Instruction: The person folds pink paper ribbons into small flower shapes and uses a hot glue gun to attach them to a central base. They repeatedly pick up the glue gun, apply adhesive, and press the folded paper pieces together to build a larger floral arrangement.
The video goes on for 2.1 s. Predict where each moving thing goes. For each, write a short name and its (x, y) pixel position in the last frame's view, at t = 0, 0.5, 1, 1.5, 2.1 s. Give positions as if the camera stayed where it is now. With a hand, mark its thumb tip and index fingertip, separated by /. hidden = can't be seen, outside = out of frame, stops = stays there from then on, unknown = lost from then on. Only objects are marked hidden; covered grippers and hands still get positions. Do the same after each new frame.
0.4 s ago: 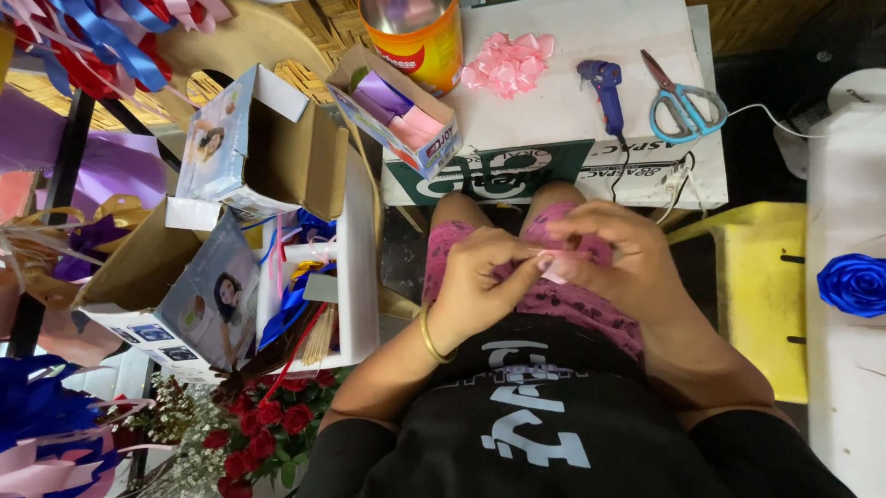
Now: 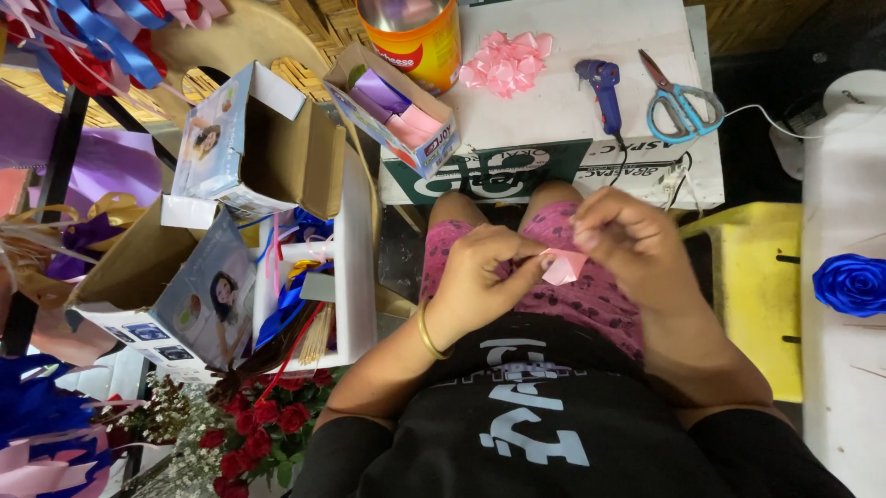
folded pink ribbon piece: (562, 266) (526, 261) (517, 246) (492, 265) (485, 265)
blue-handled scissors: (673, 100) (673, 100) (673, 100) (665, 96) (748, 91)
left hand: (549, 260)/(553, 255) (512, 249)/(518, 242) (502, 236)/(504, 232) (479, 251)/(483, 249) (475, 254)/(476, 250)
right hand: (576, 238)/(576, 236) outside unknown

